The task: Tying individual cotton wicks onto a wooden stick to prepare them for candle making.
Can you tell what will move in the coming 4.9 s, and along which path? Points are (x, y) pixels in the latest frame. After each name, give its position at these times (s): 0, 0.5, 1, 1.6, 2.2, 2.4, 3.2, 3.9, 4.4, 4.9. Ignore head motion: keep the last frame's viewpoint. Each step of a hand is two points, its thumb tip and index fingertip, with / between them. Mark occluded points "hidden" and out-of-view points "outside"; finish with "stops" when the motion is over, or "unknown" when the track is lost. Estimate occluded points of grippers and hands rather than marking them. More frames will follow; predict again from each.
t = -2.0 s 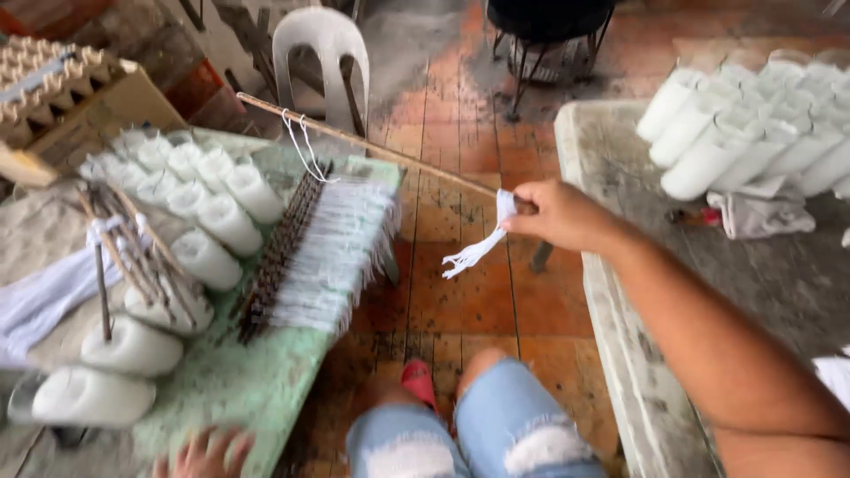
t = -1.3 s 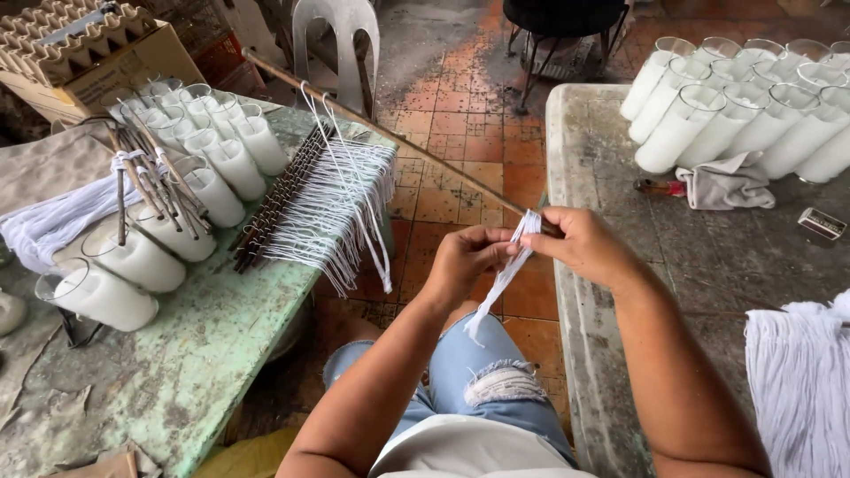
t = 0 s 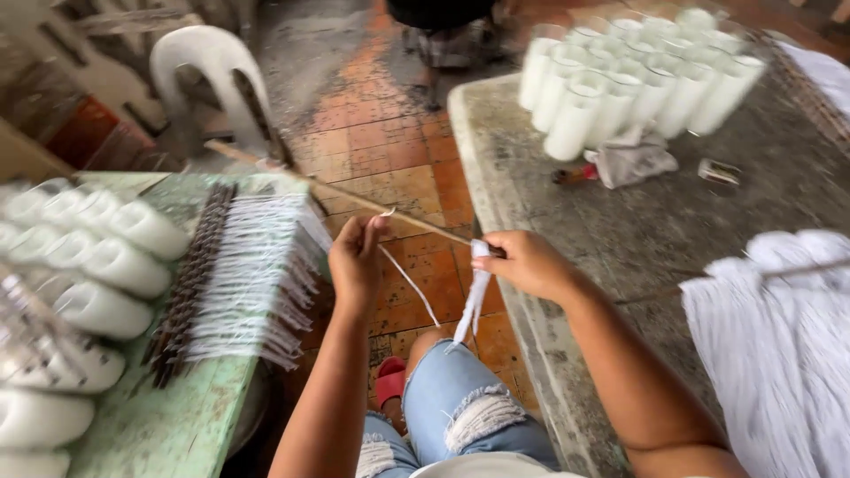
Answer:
wooden stick with white cotton wicks: (356, 199) (380, 206) (387, 197) (352, 158) (349, 208) (351, 206) (370, 181) (359, 199) (373, 194) (367, 200)
left hand: (379, 217)/(386, 225) (296, 191)/(308, 191) (337, 263)/(342, 257) (466, 255)/(456, 234) (307, 210)/(315, 217) (293, 205)/(299, 211) (439, 268)/(437, 262) (348, 206)/(356, 214) (345, 231)/(352, 228) (428, 257)/(442, 255)
right hand: (476, 270)/(483, 265) (478, 262)/(484, 268) (482, 259)/(484, 266) (455, 239)/(457, 246) (447, 265)/(459, 273) (450, 263)/(460, 273) (465, 248)/(468, 257) (460, 259)/(467, 268) (474, 252)/(476, 259) (465, 262)/(460, 252)

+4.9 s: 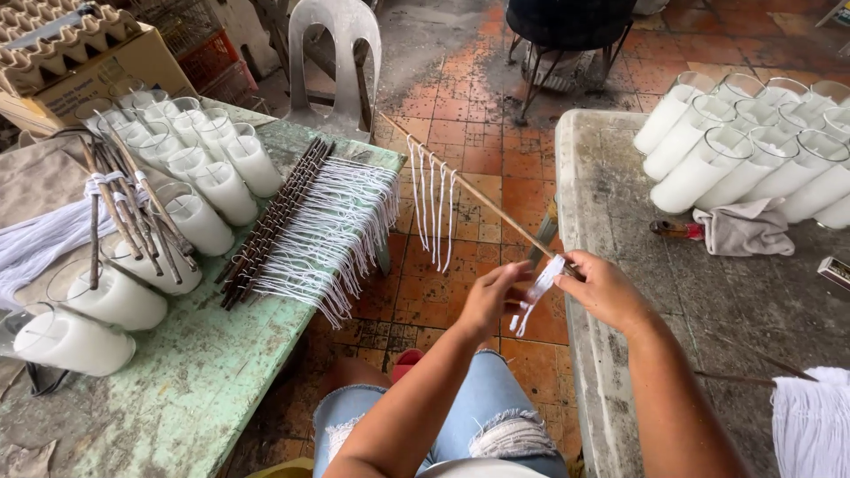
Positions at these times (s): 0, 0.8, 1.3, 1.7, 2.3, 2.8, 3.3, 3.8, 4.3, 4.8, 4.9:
wooden stick with white cotton wicks: (478, 195) (468, 196) (483, 189) (479, 200) (471, 181) (470, 172) (466, 188) (465, 201) (468, 193) (458, 200) (458, 208)
left hand: (515, 267)/(525, 269) (473, 214)/(476, 217) (451, 224)/(454, 223) (463, 299)/(466, 306) (533, 272)/(535, 271) (537, 273)/(533, 270) (484, 228)/(492, 232) (446, 224)/(452, 226) (462, 323)/(457, 331) (520, 269)/(516, 266) (505, 250)/(504, 254)
right hand: (559, 283)/(554, 272) (548, 276)/(547, 281) (562, 273)/(562, 281) (552, 273)/(551, 276) (539, 265)/(535, 265) (535, 264)/(534, 263) (537, 275)/(534, 273) (540, 283)/(538, 284) (539, 280)/(540, 280) (534, 282)/(536, 284) (530, 285)/(532, 287)

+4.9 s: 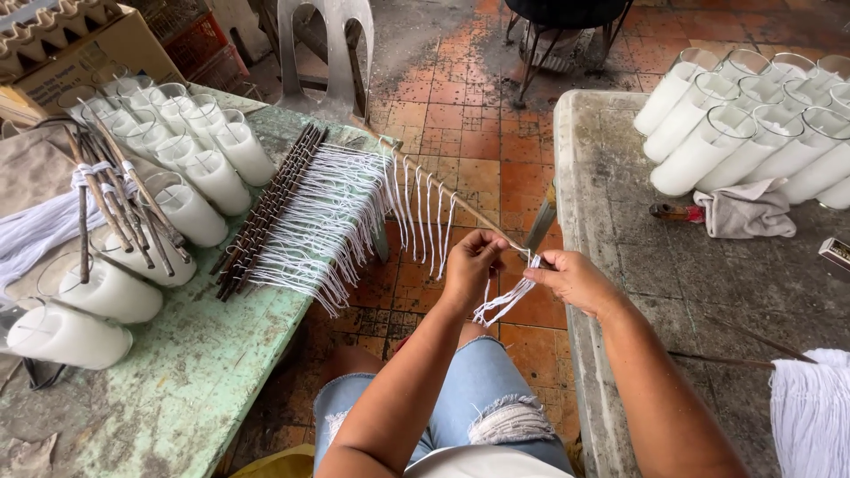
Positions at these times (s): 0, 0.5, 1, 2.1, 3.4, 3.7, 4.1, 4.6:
wooden stick with white cotton wicks: (454, 197) (455, 195) (469, 184) (464, 194) (460, 190) (453, 201) (463, 193) (472, 178)
left hand: (504, 239)/(503, 243) (452, 214)/(454, 221) (431, 303)/(438, 308) (467, 262)/(472, 264) (511, 256)/(514, 248) (510, 251)/(509, 253) (470, 249)/(474, 243) (448, 298)/(447, 301)
right hand: (529, 274)/(531, 276) (532, 275)/(534, 277) (536, 260)/(540, 270) (536, 273)/(537, 276) (530, 270)/(532, 275) (529, 274)/(530, 279) (530, 273)/(534, 277) (546, 263)/(540, 256)

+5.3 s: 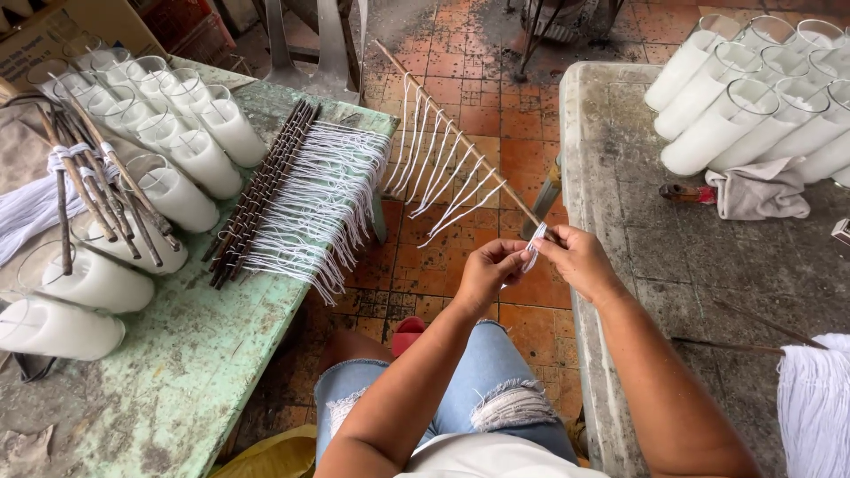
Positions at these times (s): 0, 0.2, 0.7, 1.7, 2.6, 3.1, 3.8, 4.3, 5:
wooden stick with white cotton wicks: (467, 143) (461, 151) (465, 158) (465, 151) (468, 145) (445, 164) (459, 146) (455, 140) (433, 154)
left hand: (529, 252)/(527, 249) (517, 237)/(516, 238) (483, 233)/(485, 234) (523, 232)/(520, 230) (468, 268)/(469, 274) (514, 212)/(513, 222) (536, 253)/(529, 248) (513, 239)/(518, 231) (498, 218)/(497, 225)

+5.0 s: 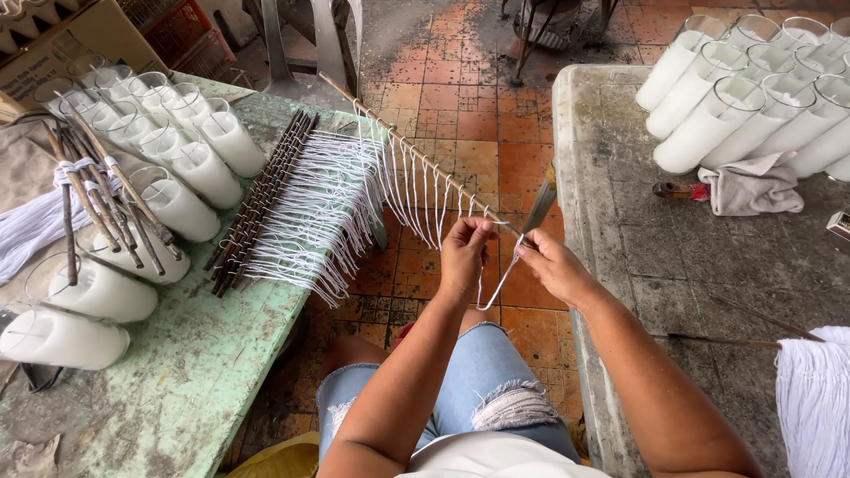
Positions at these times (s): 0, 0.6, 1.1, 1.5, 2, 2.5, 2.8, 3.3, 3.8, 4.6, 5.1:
wooden stick with white cotton wicks: (425, 161) (449, 138) (440, 145) (430, 157) (430, 166) (426, 171) (434, 149) (484, 82) (434, 213) (382, 204) (288, 180)
left hand: (489, 222)/(489, 228) (438, 319)/(440, 321) (523, 253)/(516, 243) (498, 230)/(500, 236) (512, 245)/(512, 254) (518, 248)/(526, 252) (522, 267)/(529, 266) (463, 349)/(465, 352) (270, 242)/(271, 216) (293, 304)/(285, 313) (251, 262)/(249, 277)
right hand: (521, 247)/(517, 248) (529, 237)/(526, 241) (522, 241)/(518, 242) (516, 245)/(514, 248) (529, 230)/(522, 245) (547, 233)/(528, 219) (570, 219)/(548, 199) (683, 127)/(650, 111) (589, 195)/(564, 187) (542, 194)/(543, 180) (539, 192)/(538, 177)

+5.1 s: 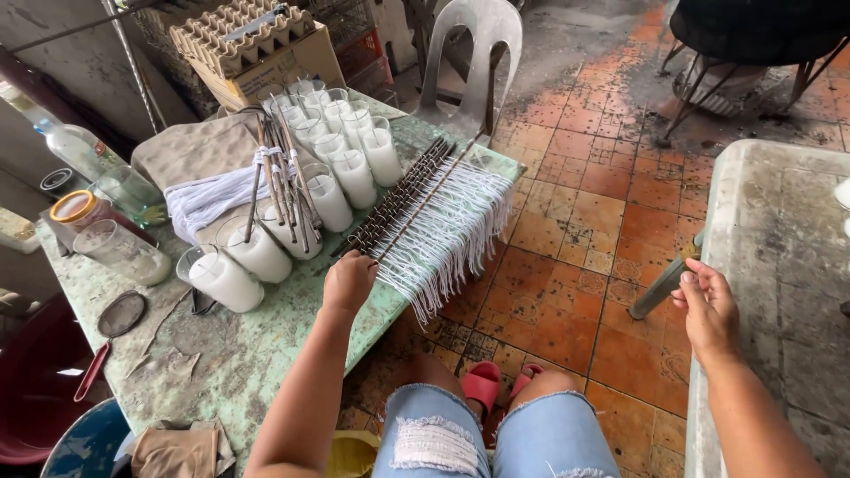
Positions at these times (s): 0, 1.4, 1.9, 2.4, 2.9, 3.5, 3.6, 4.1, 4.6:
wooden stick with white cotton wicks: (425, 202) (405, 204) (402, 220) stops
wooden stick with bunched white wicks: hidden hidden hidden (258, 178) (149, 113) (458, 143) (517, 165) (569, 262) (571, 317)
left hand: (375, 266)/(369, 278) (359, 263)/(365, 266) (287, 226)/(295, 225) (267, 183)/(252, 196) (184, 161)/(193, 170) (535, 272)/(517, 264) (594, 306)/(573, 297) (517, 264)/(522, 259) (569, 344)/(580, 336)
right hand: (688, 275)/(689, 259) (682, 282)/(676, 273) (688, 277)/(682, 268) (680, 271)/(681, 264) (672, 276)/(672, 268) (610, 349)/(613, 281) (607, 368)/(613, 296) (709, 401)/(709, 368) (729, 415)/(732, 381)

